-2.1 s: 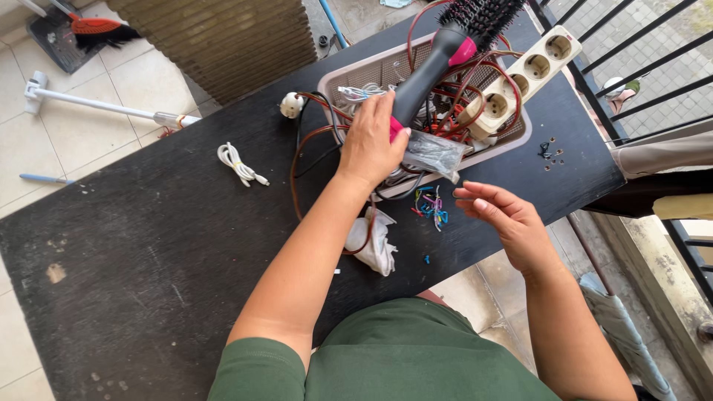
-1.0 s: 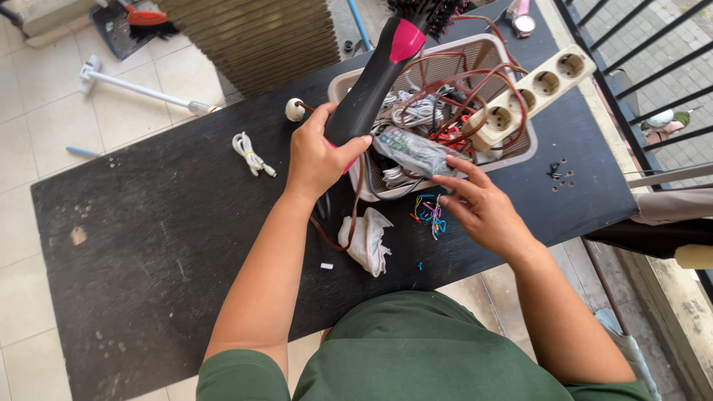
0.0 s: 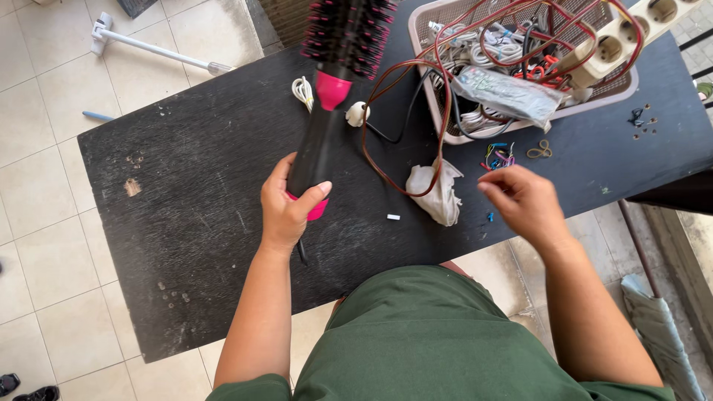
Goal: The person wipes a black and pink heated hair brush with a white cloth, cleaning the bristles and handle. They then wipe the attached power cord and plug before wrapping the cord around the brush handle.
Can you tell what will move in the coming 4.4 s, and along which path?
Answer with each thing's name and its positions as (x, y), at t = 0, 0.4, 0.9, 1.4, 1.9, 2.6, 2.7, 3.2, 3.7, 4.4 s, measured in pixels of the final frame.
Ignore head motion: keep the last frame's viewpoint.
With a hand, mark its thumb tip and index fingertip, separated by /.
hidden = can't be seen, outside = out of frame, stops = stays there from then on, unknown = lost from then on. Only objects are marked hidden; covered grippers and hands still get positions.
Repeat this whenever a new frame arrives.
black and pink heated hair brush: (328, 106) (294, 130) (323, 150) (376, 149) (372, 148) (376, 151) (385, 156) (347, 192) (357, 200) (364, 207)
white cloth: (436, 192) (426, 188) (468, 202) (378, 163) (381, 168) (392, 190) (411, 167) (383, 208) (409, 133) (426, 146)
black power cord with plug: (401, 131) (397, 137) (396, 136) (323, 165) (319, 166) (324, 171) (325, 174) (309, 176) (301, 185) (295, 191)
left hand: (326, 185)/(315, 157) (298, 205)/(299, 187) (338, 239)/(333, 193) (362, 241)/(344, 194) (361, 242)/(346, 193) (369, 248)/(364, 198) (373, 255)/(368, 203) (360, 230)/(361, 185) (353, 230)/(352, 198) (353, 239)/(356, 212)
right hand: (483, 186)/(484, 179) (414, 222)/(411, 190) (455, 216)/(467, 195) (362, 188)/(349, 175) (369, 201)/(354, 185) (389, 221)/(378, 209) (400, 188)/(399, 175) (381, 238)/(369, 219) (381, 176)/(381, 143) (404, 180)/(401, 163)

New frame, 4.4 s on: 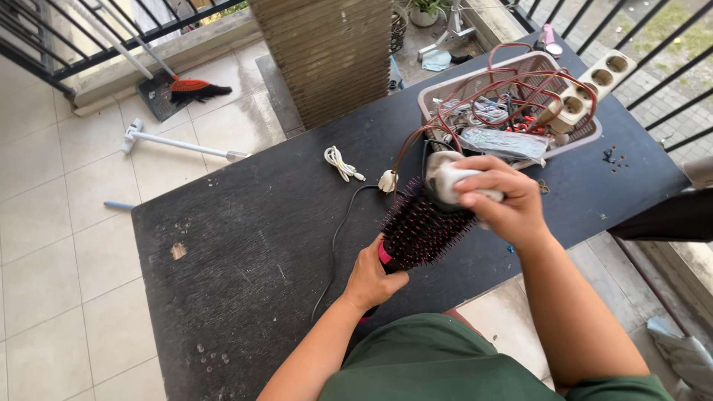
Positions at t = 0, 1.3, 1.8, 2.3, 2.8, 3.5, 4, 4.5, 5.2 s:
black and pink heated hair brush: (410, 239) (359, 202) (355, 206) (354, 211) (336, 194) (326, 200) (347, 199) (327, 179) (308, 191)
white cloth: (459, 183) (399, 261) (386, 254) (386, 229) (381, 240) (399, 255) (398, 230) (386, 237) (389, 242)
black power cord with plug: (336, 236) (420, 177) (418, 175) (423, 176) (418, 172) (413, 175) (420, 169) (421, 169) (415, 178)
left hand: (403, 269)/(402, 245) (344, 198)/(358, 181) (374, 207)/(357, 192) (363, 217)/(362, 196) (323, 190)/(352, 192) (305, 207)/(343, 199) (307, 211)/(365, 200) (360, 193)/(361, 197) (352, 202)/(342, 202)
right hand: (458, 201)/(456, 186) (407, 282)/(391, 266) (398, 274)/(388, 241) (390, 245)/(390, 221) (399, 257)/(385, 235) (389, 277)/(391, 235) (393, 260)/(373, 229) (389, 265)/(387, 226) (386, 275)/(391, 237)

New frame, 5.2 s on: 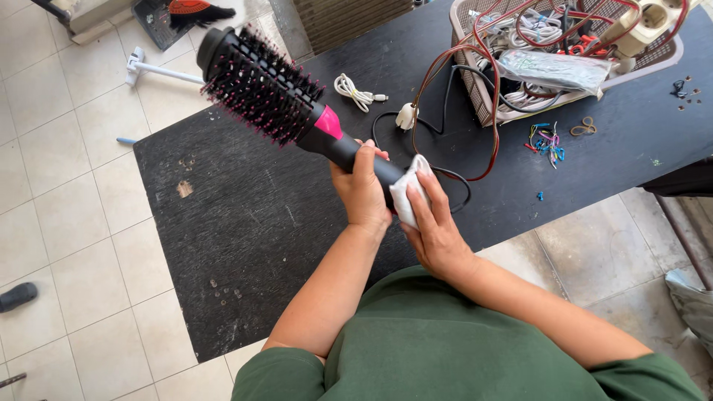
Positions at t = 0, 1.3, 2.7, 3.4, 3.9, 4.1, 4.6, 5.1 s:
black and pink heated hair brush: (321, 129) (288, 180) (301, 203) (272, 209) stops
white cloth: (410, 189) (408, 221) (453, 215) (503, 189) (475, 203) (499, 193) (455, 188) (451, 173)
black power cord with plug: (443, 117) (374, 162) (418, 220) (447, 201) (450, 203) (453, 195) (439, 197) (421, 182)
left hand: (370, 144)/(358, 144) (314, 169)/(318, 175) (425, 227)/(431, 210) (401, 221)/(401, 214) (459, 209)/(455, 201) (419, 198)/(416, 197) (447, 206)/(442, 194) (415, 193)/(412, 171)
right hand: (404, 224)/(412, 185) (412, 238)/(399, 208) (459, 225)/(455, 206) (503, 206)/(506, 190) (480, 205)/(477, 192) (493, 207)/(494, 190) (455, 193)/(457, 179) (453, 172)/(453, 160)

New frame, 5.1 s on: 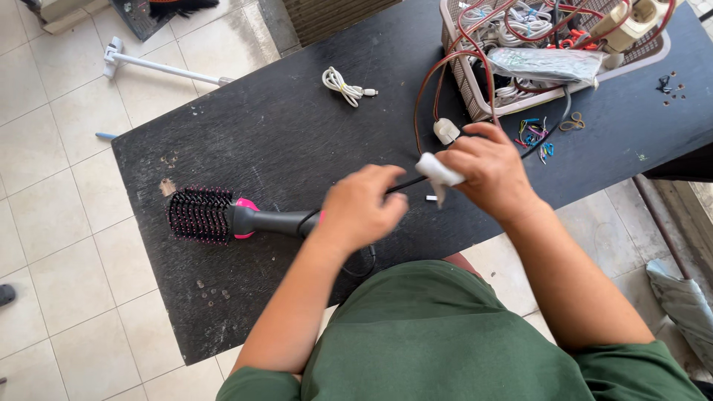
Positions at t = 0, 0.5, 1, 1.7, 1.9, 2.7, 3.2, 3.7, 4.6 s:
white cloth: (439, 173) (462, 164) (472, 159) (480, 140) (508, 127) (569, 76) (563, 68) (544, 70) (437, 179)
black power cord with plug: (409, 183) (403, 168) (419, 172) (439, 159) (442, 146) (427, 156) (426, 168) (426, 177) (394, 177)
remote control in clear plastic wrap: (544, 65) (544, 65) (544, 65) (544, 65) (544, 65) (513, 72) (527, 44) (510, 63) (503, 59)
left hand: (403, 195)/(399, 171) (370, 170)/(365, 178) (388, 187)/(382, 187) (416, 171)/(412, 177) (395, 169)/(393, 175) (388, 179)/(387, 185) (390, 189)/(388, 194) (392, 194)/(390, 197) (371, 186)/(372, 190)
right hand: (441, 172)/(441, 160) (462, 162)/(460, 152) (474, 158)/(472, 148) (479, 139)/(479, 127) (505, 129)/(506, 112) (543, 99)/(560, 67) (545, 89)/(577, 74) (528, 93)/(566, 74) (455, 174)/(422, 157)

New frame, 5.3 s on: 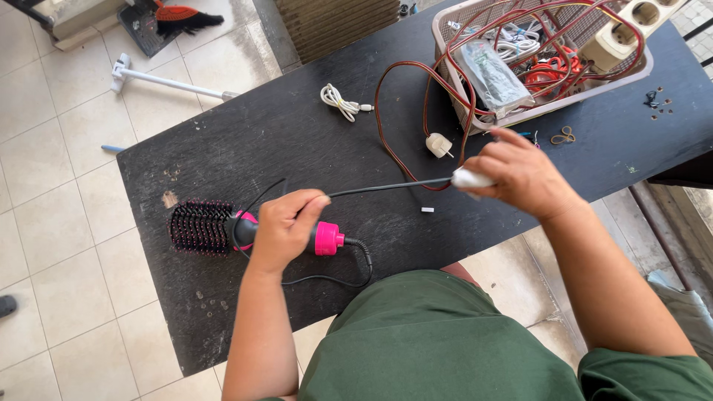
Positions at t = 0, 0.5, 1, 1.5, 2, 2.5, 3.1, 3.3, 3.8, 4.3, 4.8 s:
white cloth: (471, 179) (421, 189) (449, 189) (464, 197) (448, 173) (426, 175) (449, 176) (446, 178) (484, 162) (467, 150) (459, 146)
black power cord with plug: (388, 187) (395, 201) (408, 204) (409, 207) (440, 197) (423, 198) (446, 179) (447, 184) (438, 183) stops
left hand: (324, 201)/(323, 200) (383, 200)/(390, 184) (390, 216)/(387, 214) (381, 214)/(376, 216) (433, 205)/(430, 202) (427, 202)/(436, 203) (423, 194)/(432, 186) (423, 202)/(430, 202) (422, 201)/(430, 201) (423, 208)/(429, 194) (426, 205)/(432, 190)
right hand: (465, 188)/(467, 166) (423, 201)/(417, 177) (445, 199)/(443, 177) (462, 215)/(452, 188) (441, 175)/(450, 159) (423, 186)/(423, 161) (471, 161)/(453, 154) (441, 181)/(436, 174) (487, 150)/(478, 152) (473, 152)/(471, 135) (468, 158)/(463, 138)

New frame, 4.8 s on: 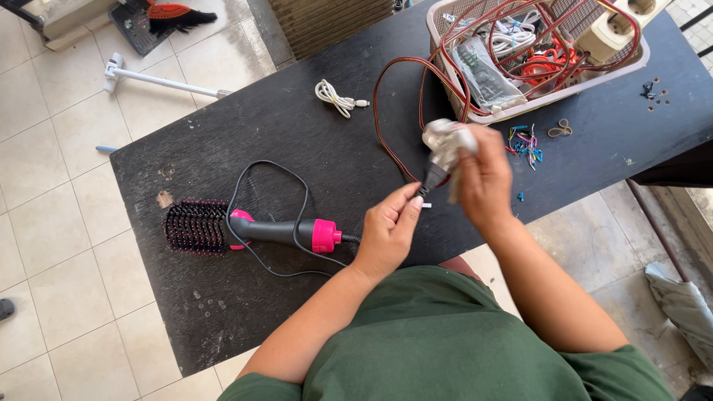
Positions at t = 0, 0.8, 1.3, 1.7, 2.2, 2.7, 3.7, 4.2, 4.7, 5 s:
white cloth: (450, 143) (489, 163) (481, 163) (445, 167) (448, 179) (489, 175) (484, 136) (504, 151) (466, 182) (466, 221)
black power cord with plug: (433, 177) (398, 246) (397, 250) (363, 258) (364, 262) (491, 169) (468, 163) (467, 132) (445, 126) (420, 166)
left hand: (418, 202)/(424, 187) (485, 177)/(489, 169) (480, 181)/(485, 175) (443, 196)/(450, 186) (453, 199)/(460, 190) (483, 192)/(489, 182) (466, 180)/(469, 167) (455, 160)/(462, 144) (449, 152)/(453, 140) (395, 135)/(399, 126)
right hand: (460, 155)/(454, 134) (495, 170)/(492, 150) (486, 172)/(482, 153) (468, 182)/(466, 163) (464, 191)/(467, 171) (520, 154)/(494, 147) (479, 153)/(480, 132) (532, 120)/(503, 116) (459, 175)/(445, 161) (463, 208)/(449, 204)

